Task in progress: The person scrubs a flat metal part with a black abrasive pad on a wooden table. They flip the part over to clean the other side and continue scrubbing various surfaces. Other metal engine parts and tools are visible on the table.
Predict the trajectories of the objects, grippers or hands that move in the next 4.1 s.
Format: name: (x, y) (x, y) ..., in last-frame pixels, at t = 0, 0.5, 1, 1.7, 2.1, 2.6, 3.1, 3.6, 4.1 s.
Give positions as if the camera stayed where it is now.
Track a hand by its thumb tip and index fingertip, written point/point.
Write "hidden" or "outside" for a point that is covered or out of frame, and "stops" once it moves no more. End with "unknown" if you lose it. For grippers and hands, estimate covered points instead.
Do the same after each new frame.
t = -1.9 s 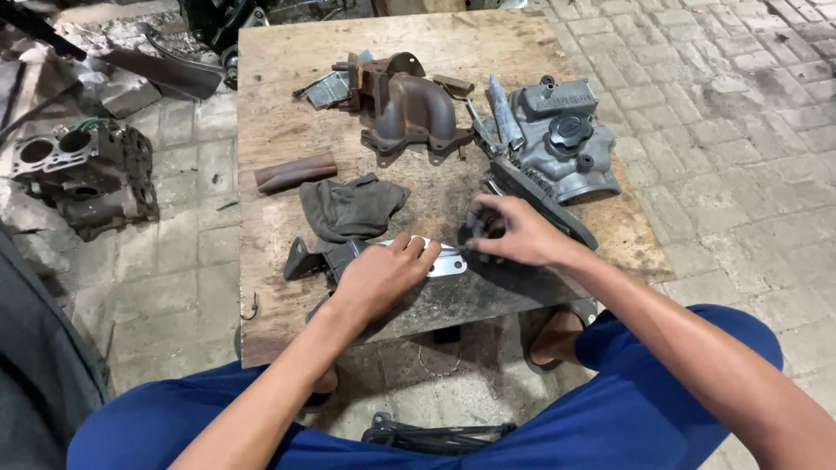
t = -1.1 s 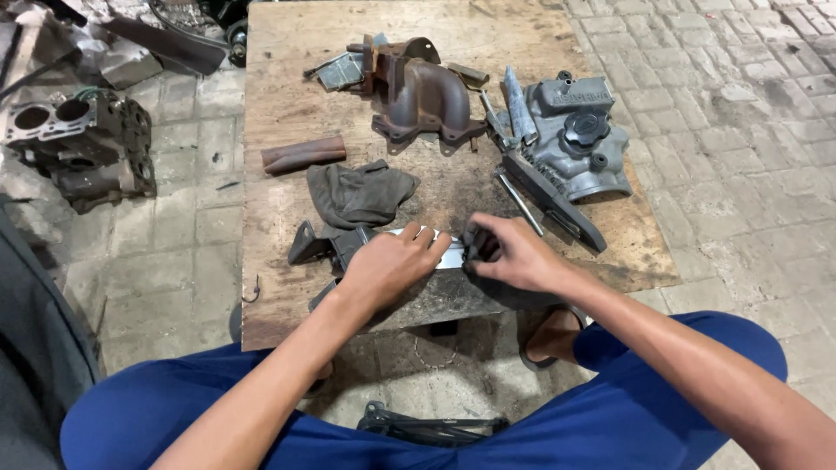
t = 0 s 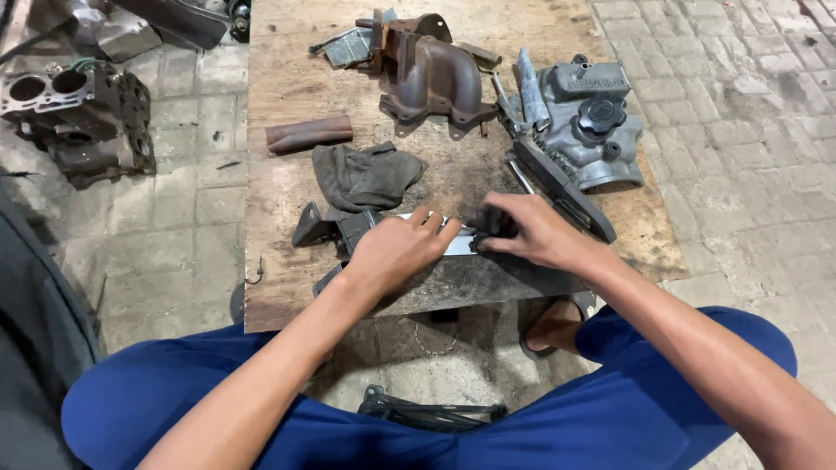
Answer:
right hand: (481, 246)/(481, 218) (476, 244)/(476, 229) (470, 245)/(478, 232) (481, 241)/(488, 234) (485, 246)/(484, 230) (478, 248)/(478, 235) (482, 246)/(481, 228) (483, 244)/(477, 225) (480, 247)/(471, 220)

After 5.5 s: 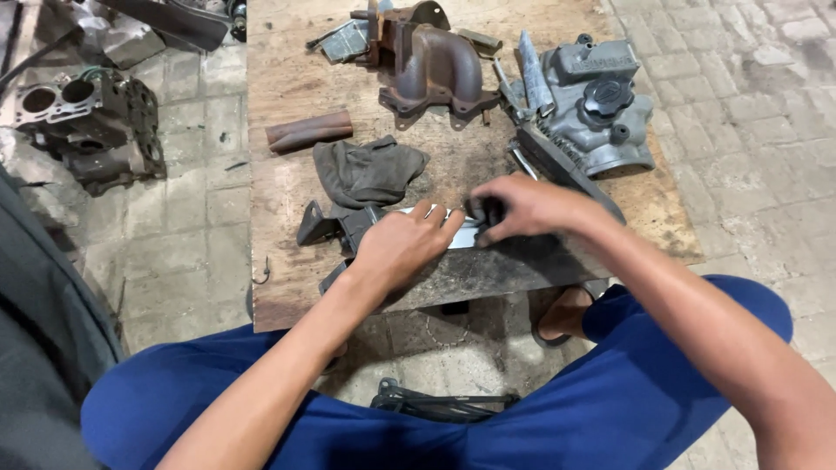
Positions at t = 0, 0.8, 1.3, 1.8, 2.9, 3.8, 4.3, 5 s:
right hand: (483, 246)/(476, 216) (489, 240)/(481, 210) (479, 242)/(469, 209) (490, 234)/(473, 203) (488, 241)/(470, 212) (479, 234)/(456, 207) (489, 233)/(471, 209) (482, 240)/(486, 206)

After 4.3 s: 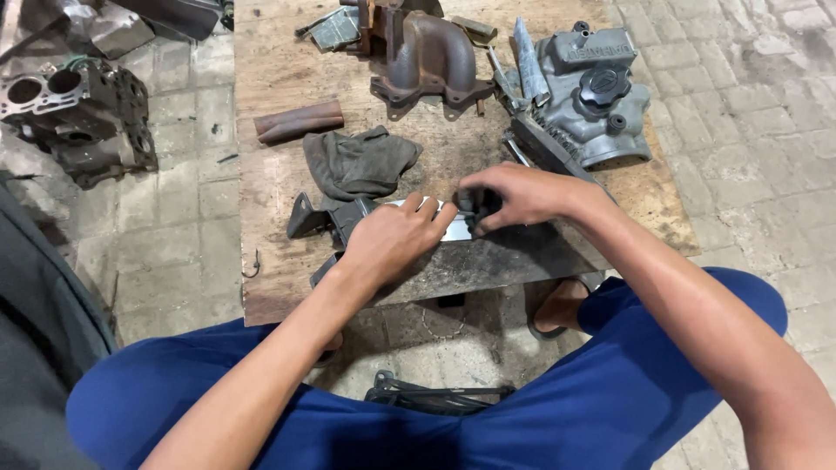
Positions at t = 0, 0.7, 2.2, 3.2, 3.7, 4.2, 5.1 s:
black abrasive pad: (477, 205) (484, 200) (474, 204) (486, 200) (496, 206) (496, 222) (492, 221)
left hand: (424, 217)/(435, 212) (426, 215)/(436, 215) (423, 219)/(435, 217) (424, 217)/(435, 214) (422, 218)/(436, 214) (432, 225)/(441, 213) (481, 238)/(471, 226)
right hand: (484, 227)/(466, 202) (478, 233)/(481, 199) (463, 239)/(469, 210) (485, 232)/(485, 196) (495, 226)/(489, 204) (498, 233)/(493, 217) (500, 231)/(501, 217)

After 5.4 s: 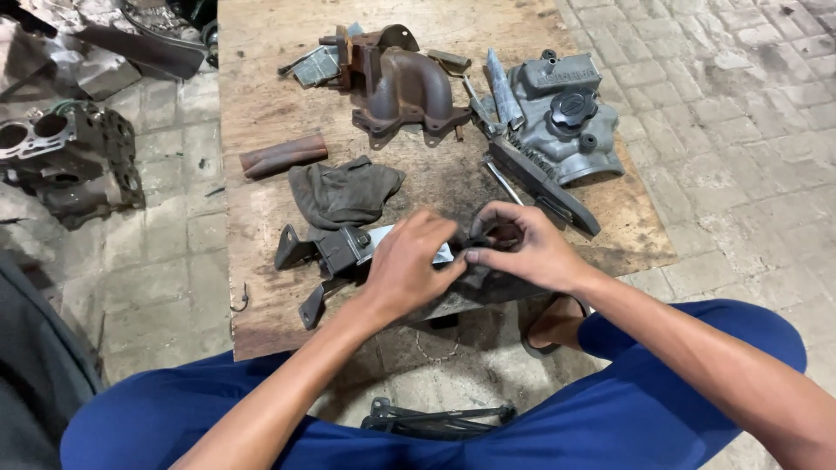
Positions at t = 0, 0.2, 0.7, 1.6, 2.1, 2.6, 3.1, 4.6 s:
left hand: (465, 258)/(451, 246) (467, 256)/(451, 248) (399, 248)/(397, 229) (397, 247)/(402, 241) stops
right hand: (469, 258)/(473, 235) (472, 243)/(474, 229) (473, 245)/(476, 241) (466, 260)/(463, 251) (464, 264)/(466, 256) (458, 265)/(462, 260) (464, 262)/(470, 256) (460, 267)/(473, 263)

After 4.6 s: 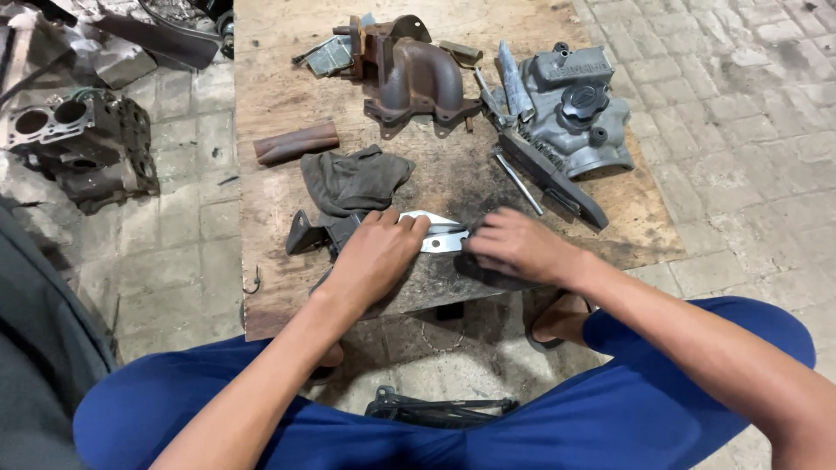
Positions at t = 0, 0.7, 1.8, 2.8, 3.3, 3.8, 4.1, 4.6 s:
black abrasive pad: (475, 239) (491, 224) (478, 228) (475, 234) (480, 228) (475, 235) (471, 237) (485, 231)
right hand: (471, 258)/(483, 254) (491, 226)/(502, 224) (470, 247)/(466, 229) (476, 239)/(476, 232) (489, 251)/(494, 240) (475, 256)/(478, 244) (470, 258)/(473, 248) (482, 236)/(477, 228)

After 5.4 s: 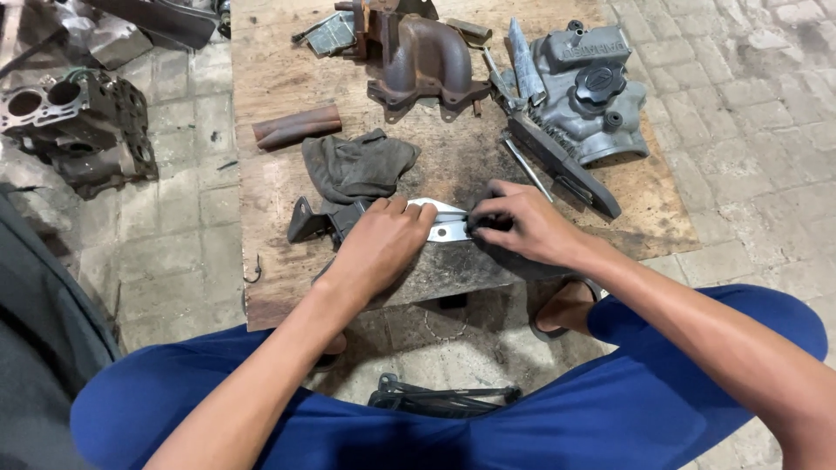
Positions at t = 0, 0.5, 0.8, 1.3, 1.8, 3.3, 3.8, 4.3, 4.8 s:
black abrasive pad: (482, 225) (478, 223) (480, 227) (483, 219) (480, 212) (479, 208) (475, 210) stops
right hand: (479, 232)/(478, 222) (486, 245)/(485, 234) (480, 240)/(482, 229) (484, 236)/(478, 227) (478, 232)/(479, 205) (477, 231)/(457, 200) (476, 233)/(455, 195) (481, 231)/(455, 195) (465, 239)/(444, 200)

